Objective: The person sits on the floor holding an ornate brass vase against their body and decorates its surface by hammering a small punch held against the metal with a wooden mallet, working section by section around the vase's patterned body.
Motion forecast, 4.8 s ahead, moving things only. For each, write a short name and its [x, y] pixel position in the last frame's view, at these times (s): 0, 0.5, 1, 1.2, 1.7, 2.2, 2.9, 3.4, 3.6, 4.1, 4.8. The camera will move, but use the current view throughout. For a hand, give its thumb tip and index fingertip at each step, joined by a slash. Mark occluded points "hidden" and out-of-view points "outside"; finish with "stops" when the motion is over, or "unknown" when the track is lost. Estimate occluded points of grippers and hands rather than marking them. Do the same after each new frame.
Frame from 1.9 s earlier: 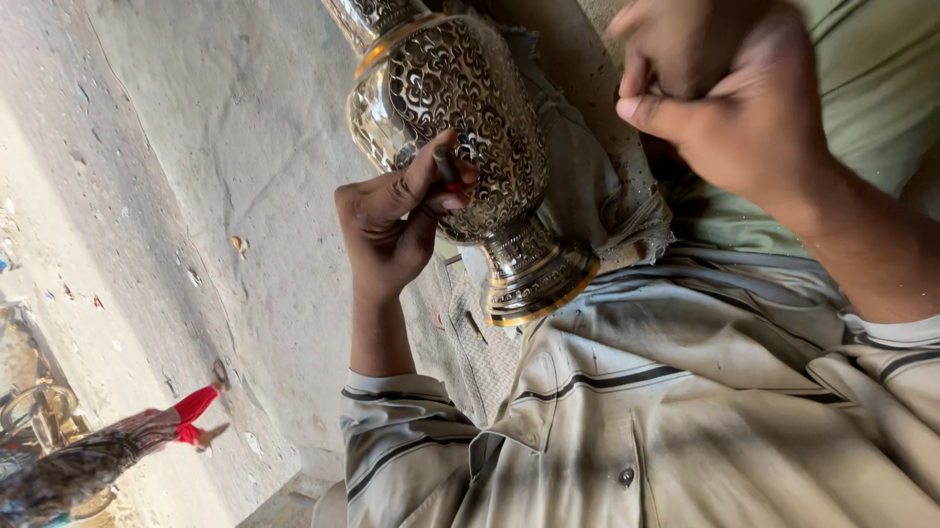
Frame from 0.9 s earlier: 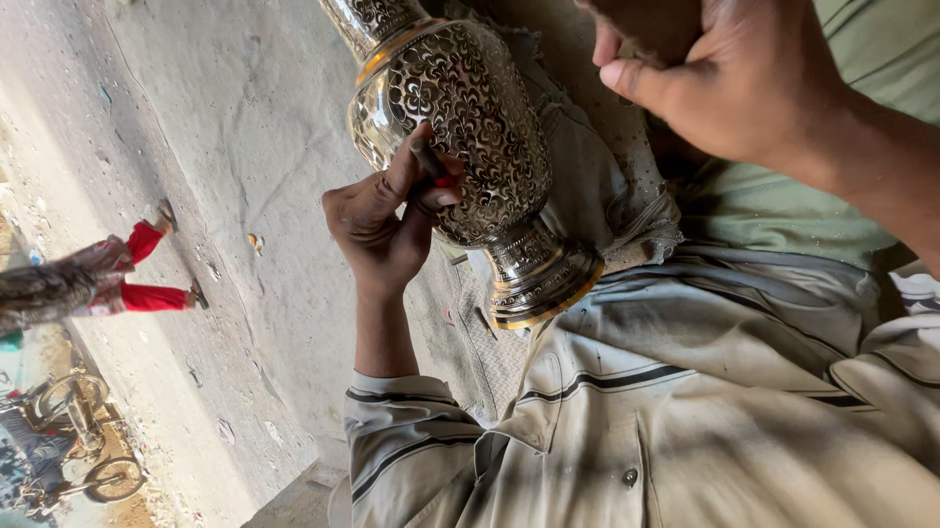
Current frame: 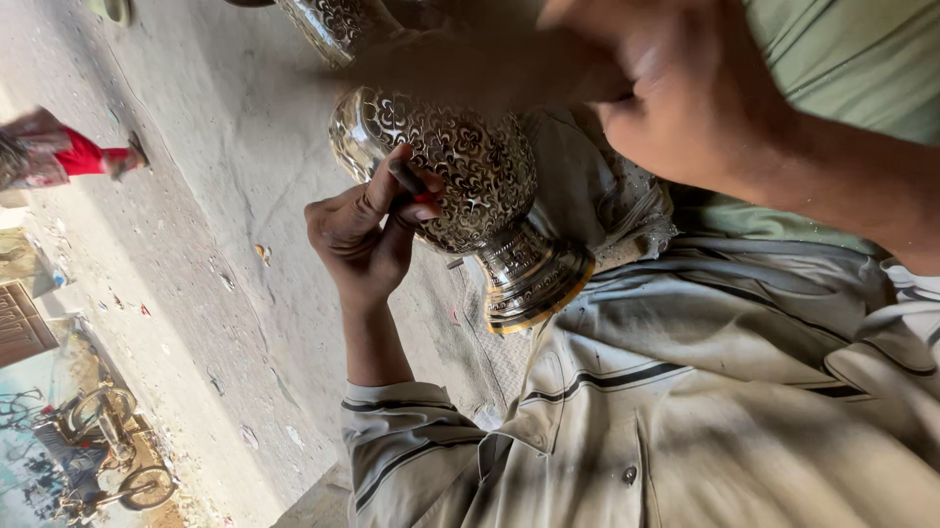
wooden mallet stick: [492, 69] [479, 118] [524, 33] [469, 56] [483, 79] [523, 11] [494, 21] [583, 26] [537, 33] [497, 139] [494, 93]
small metal punch with red band: [414, 185] [416, 191] [416, 186] [417, 183] [431, 164] [425, 161] [418, 183] [422, 184] [419, 183] [428, 201] [411, 189]
left hand: [423, 196]/[394, 163] [427, 200]/[403, 162] [428, 200]/[404, 164] [428, 197]/[405, 171] [443, 181]/[418, 130] [439, 182]/[412, 136] [435, 193]/[405, 151] [438, 190]/[411, 149] [438, 193]/[411, 157] [433, 197]/[409, 169] [417, 189]/[409, 170]
right hand: [582, 66]/[563, 46] [605, 89]/[588, 65] [590, 74]/[592, 59] [619, 84]/[613, 66] [614, 58]/[599, 43] [594, 58]/[567, 37] [624, 42]/[590, 20] [617, 67]/[579, 50] [595, 82]/[581, 58] [636, 89]/[606, 72] [649, 87]/[606, 59]

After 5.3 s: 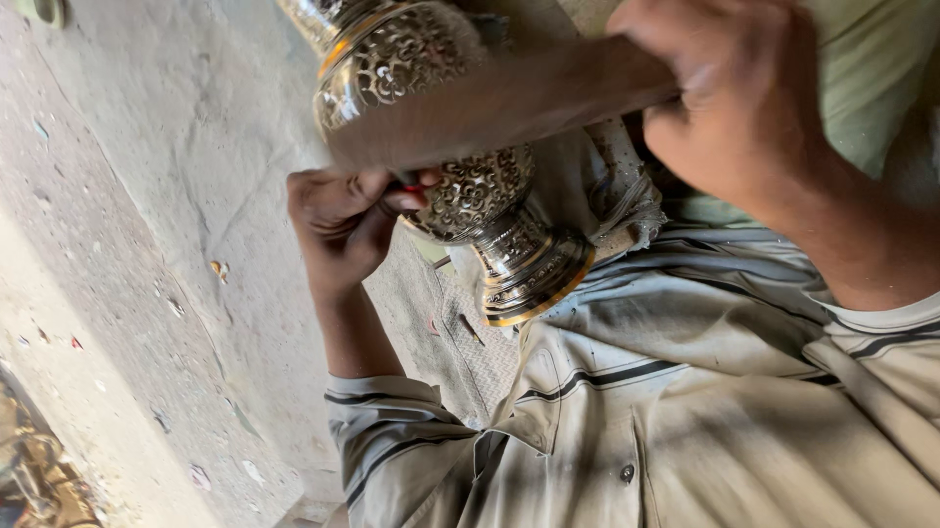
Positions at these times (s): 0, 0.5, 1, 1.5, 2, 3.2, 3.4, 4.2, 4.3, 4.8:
wooden mallet stick: [521, 100] [542, 56] [594, 66] [673, 66] [765, 117] [575, 155] [575, 144] [564, 178] [585, 137] [763, 50]
small metal punch with red band: [410, 185] [442, 150] [441, 204] [520, 202] [561, 188] [487, 204] [477, 207] [468, 215] stops
left hand: [417, 181]/[404, 138] [457, 176]/[436, 111] [468, 211]/[424, 160] [495, 220]/[509, 192] [500, 211]/[526, 206] [465, 211]/[480, 209] [461, 214]/[476, 215] [462, 218]/[458, 211] [458, 218]/[457, 213] [463, 211]/[458, 198]
right hand: [658, 72]/[624, 35] [635, 52]/[630, 16] [652, 118]/[681, 72] [713, 110]/[718, 70] [713, 120]/[720, 115] [728, 91]/[663, 96] [736, 111]/[668, 101] [715, 141]/[646, 105] [712, 139]/[639, 103] [683, 145]/[660, 104]

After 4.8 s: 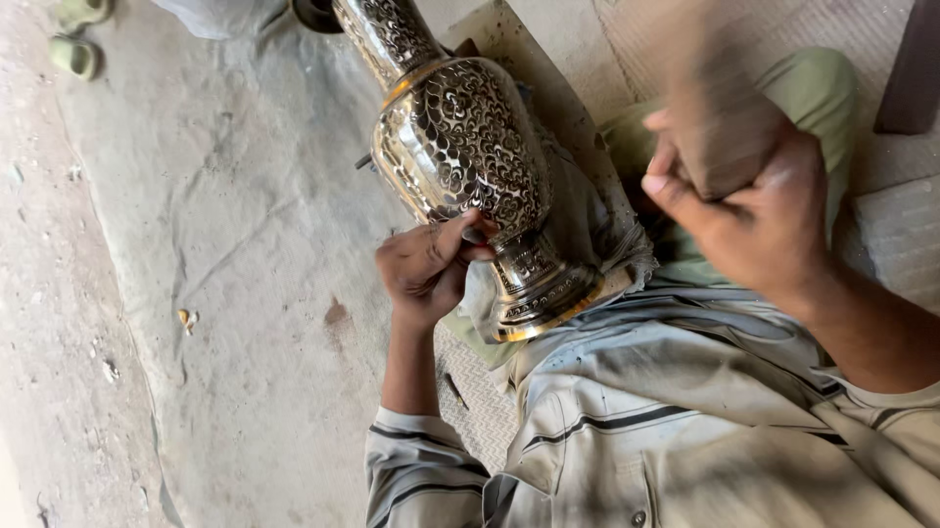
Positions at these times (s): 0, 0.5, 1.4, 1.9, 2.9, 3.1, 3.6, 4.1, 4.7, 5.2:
wooden mallet stick: [712, 103] [564, 148] [534, 86] [492, 161] [456, 170] [498, 159] outside [386, 132] [393, 143] [356, 113]
small metal punch with red band: [474, 236] [459, 219] [449, 224] [445, 225] [446, 227] [430, 218] [448, 218] [439, 236] [430, 233] [419, 230]
left hand: [471, 238]/[474, 216] [465, 228]/[451, 188] [453, 225]/[445, 200] [451, 227]/[444, 208] [455, 231]/[449, 211] [456, 226]/[446, 210] [465, 227]/[439, 190] [452, 232]/[436, 213] [450, 234]/[427, 209] [446, 226]/[428, 212]
right hand: [660, 174]/[644, 135] [635, 183]/[627, 128] [612, 128]/[598, 99] [612, 137]/[576, 98] [604, 133]/[557, 115] [626, 126]/[580, 106] [565, 95]/[543, 45] [562, 90]/[532, 64] [538, 62]/[462, 45] [536, 39]/[472, 23]

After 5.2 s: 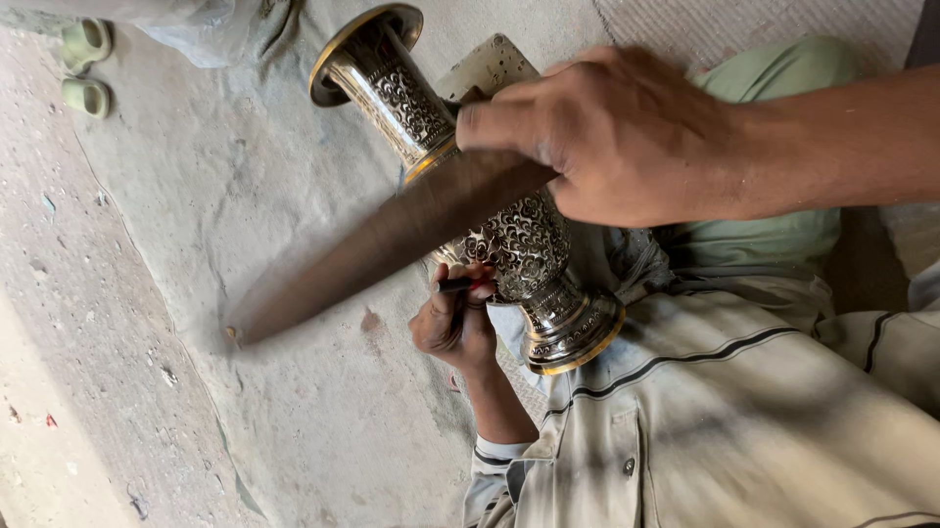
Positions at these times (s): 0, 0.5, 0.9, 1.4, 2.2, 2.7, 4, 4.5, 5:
wooden mallet stick: [411, 235] [461, 239] [461, 239] [480, 198] [306, 199] [350, 219] [395, 224] [416, 217] [364, 214]
small metal punch with red band: [458, 283] [463, 286] [470, 284] [452, 280] [455, 281] [456, 280] [444, 269] stops
left hand: [480, 276]/[464, 268] [480, 277]/[458, 265] [481, 279]/[460, 267] [480, 279]/[445, 260] [478, 276]/[471, 271] [483, 275]/[450, 262] [473, 267]/[447, 254] stops
right hand: [547, 158]/[495, 153] [533, 150]/[518, 159] [545, 133]/[511, 157] [549, 120]/[557, 119] [516, 145]/[430, 139] [523, 157]/[469, 152] [488, 132]/[420, 128] [489, 125]/[462, 130] [500, 119]/[433, 132]

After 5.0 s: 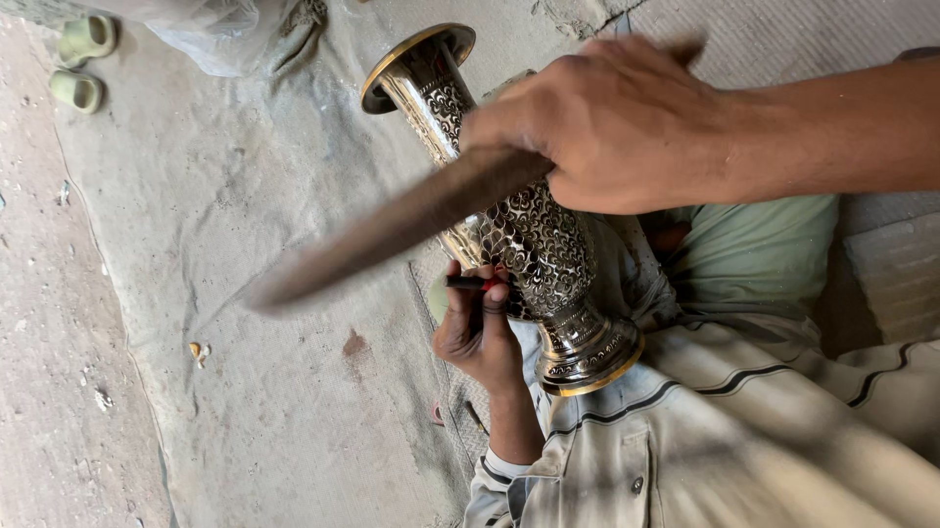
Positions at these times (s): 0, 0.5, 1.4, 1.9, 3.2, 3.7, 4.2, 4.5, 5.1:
wooden mallet stick: [419, 217] [421, 216] [618, 175] [839, 186] [625, 215] [739, 149] [634, 215] [702, 167] [688, 103]
small metal punch with red band: [470, 282] [473, 282] [551, 250] [566, 265] [542, 254] [551, 247] [550, 247] [551, 245] [545, 235]
left hand: [495, 284]/[468, 266] [498, 284]/[485, 274] [512, 280]/[559, 228] [515, 287]/[579, 248] [509, 280]/[552, 227] [519, 278]/[556, 227] [515, 274]/[558, 226] [513, 272]/[556, 225] [528, 266]/[547, 218]
right hand: [557, 145]/[494, 150] [558, 152]/[507, 150] [653, 226]/[661, 185] [685, 236]/[693, 217] [665, 218]/[671, 190] [668, 230]/[674, 199] [671, 232]/[670, 202] [674, 233]/[669, 206] [655, 203]/[662, 162]

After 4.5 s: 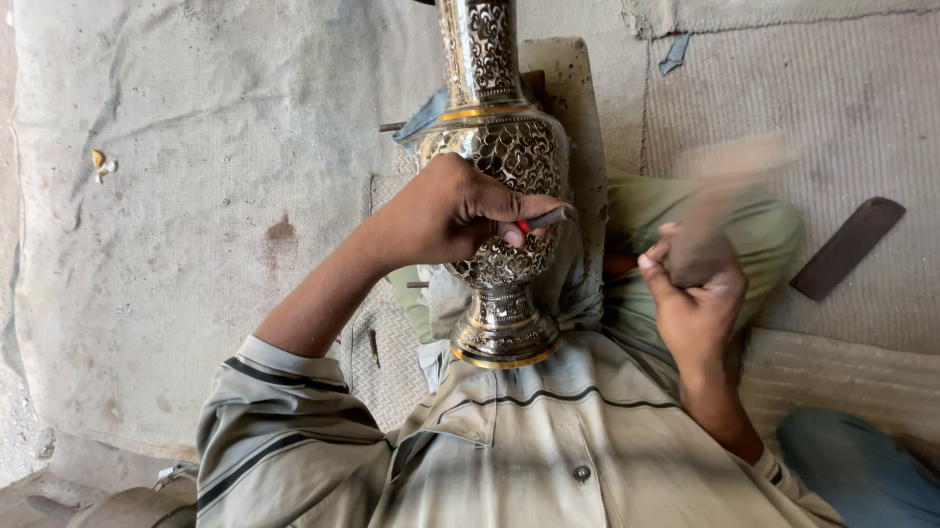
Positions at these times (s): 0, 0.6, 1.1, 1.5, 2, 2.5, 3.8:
wooden mallet stick: [712, 213] [739, 143] [600, 183] [591, 147] [610, 132] [584, 161] [591, 189]
small metal punch with red band: [543, 220] [542, 207] [508, 187] [509, 196] [497, 205] [495, 209] [486, 224]
left hand: [491, 230]/[560, 202] [508, 231]/[554, 190] [509, 212]/[519, 146] [495, 221]/[522, 166] [476, 226]/[511, 180] [475, 226]/[510, 190] [456, 229]/[506, 189]
right hand: [653, 263]/[664, 235] [653, 226]/[683, 189] [635, 230]/[652, 199] [643, 178]/[639, 163] [651, 154]/[656, 127] [655, 172]/[645, 142] [676, 175]/[675, 149]

